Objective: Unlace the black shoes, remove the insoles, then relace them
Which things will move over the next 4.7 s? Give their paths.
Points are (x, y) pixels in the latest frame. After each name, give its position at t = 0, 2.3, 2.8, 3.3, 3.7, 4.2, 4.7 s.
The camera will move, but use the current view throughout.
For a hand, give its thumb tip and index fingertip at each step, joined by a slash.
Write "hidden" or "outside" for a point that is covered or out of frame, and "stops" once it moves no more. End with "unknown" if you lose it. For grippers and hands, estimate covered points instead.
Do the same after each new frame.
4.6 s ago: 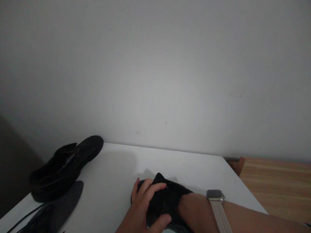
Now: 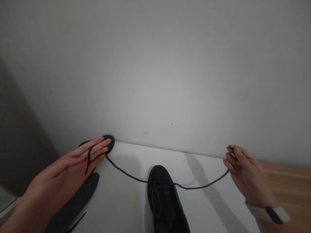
black shoe: (166, 202) (166, 202) (166, 202) (165, 195) (162, 210) (161, 207) (170, 202)
black shoelace: (164, 184) (160, 180) (161, 179) (164, 180) (168, 173) (166, 174) (177, 182)
left hand: (89, 150)/(100, 140) (146, 186)/(152, 184) (145, 189)/(152, 183) (158, 191)/(159, 188) (159, 186)/(160, 189) (161, 175)/(159, 182) (176, 163)/(175, 172)

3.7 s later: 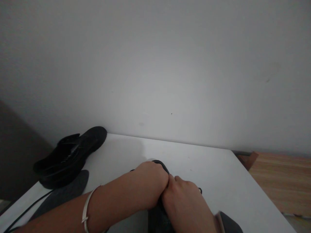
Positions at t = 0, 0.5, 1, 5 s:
black shoe: (159, 210) (158, 212) (170, 201) (170, 201)
black shoelace: (166, 172) (164, 174) (179, 194) (169, 188)
left hand: (155, 188)/(157, 192) (159, 176)/(155, 184) (178, 168)/(176, 178) (69, 143)/(82, 144)
right hand: (171, 190)/(165, 197) (170, 188)/(162, 186) (174, 170)/(176, 168) unknown

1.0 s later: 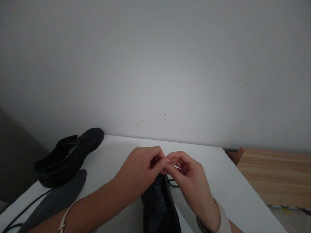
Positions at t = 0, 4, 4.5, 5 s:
black shoelace: (168, 181) (160, 178) stops
left hand: (168, 160)/(167, 169) (72, 140)/(83, 141) unknown

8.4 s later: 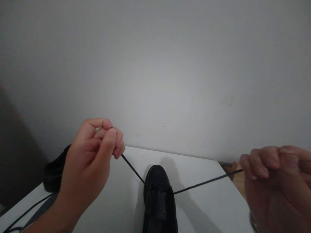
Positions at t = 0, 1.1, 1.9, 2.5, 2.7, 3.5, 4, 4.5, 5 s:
black shoelace: (159, 188) (160, 188) (161, 189) (168, 200) (169, 210) (159, 188) stops
right hand: (269, 151)/(277, 154) (171, 211)/(179, 227) (181, 223)/(193, 228) (175, 224)/(169, 232) (172, 220)/(167, 226) (221, 173)/(214, 167) (219, 184)/(210, 172) (181, 198)/(181, 203) (176, 202)/(172, 207)

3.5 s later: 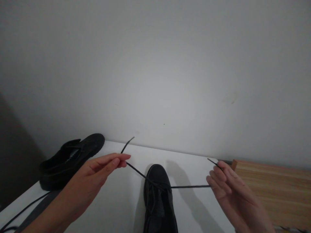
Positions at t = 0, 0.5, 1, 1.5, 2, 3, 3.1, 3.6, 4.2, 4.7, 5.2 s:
black shoe: (159, 201) (159, 201) (159, 201) (159, 201) (159, 201) (158, 195) (158, 193) (162, 191) (163, 206) stops
black shoelace: (159, 187) (158, 188) (158, 189) (159, 188) (159, 189) (159, 187) (158, 187) (165, 188) (163, 194) stops
left hand: (119, 158)/(124, 157) (101, 158)/(103, 150) (137, 186)/(136, 189) (146, 193)/(147, 197) (148, 195)/(150, 199) (152, 207)/(159, 197) (152, 212)/(161, 196) (156, 194)/(162, 197) (142, 174)/(141, 178) (155, 208)/(150, 217) (162, 228)/(157, 230)
right hand: (223, 171)/(216, 165) (221, 182)/(211, 170) (182, 196)/(181, 202) (176, 200)/(172, 205) (177, 199)/(172, 202) (173, 210)/(161, 200) (173, 207)/(161, 200) (171, 203)/(163, 200) (203, 178)/(201, 182) (176, 210)/(179, 220) outside/(181, 232)

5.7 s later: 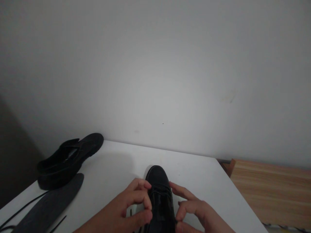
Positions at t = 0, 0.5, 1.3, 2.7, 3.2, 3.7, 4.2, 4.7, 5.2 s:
black shoe: (161, 202) (161, 202) (161, 202) (158, 193) (161, 187) (172, 225) stops
black shoelace: (161, 191) (161, 192) (159, 195) (160, 195) (164, 193) (178, 204) (177, 200) (173, 197) (172, 201)
left hand: (155, 214)/(150, 220) outside (127, 169)/(129, 170) unknown
right hand: (177, 228)/(177, 228) (169, 229)/outside (189, 193)/(183, 192) (166, 215)/(161, 207) (171, 211)/(163, 208) (189, 196)/(184, 200) (179, 192)/(178, 199) (176, 189)/(166, 189) (170, 199)/(168, 199)

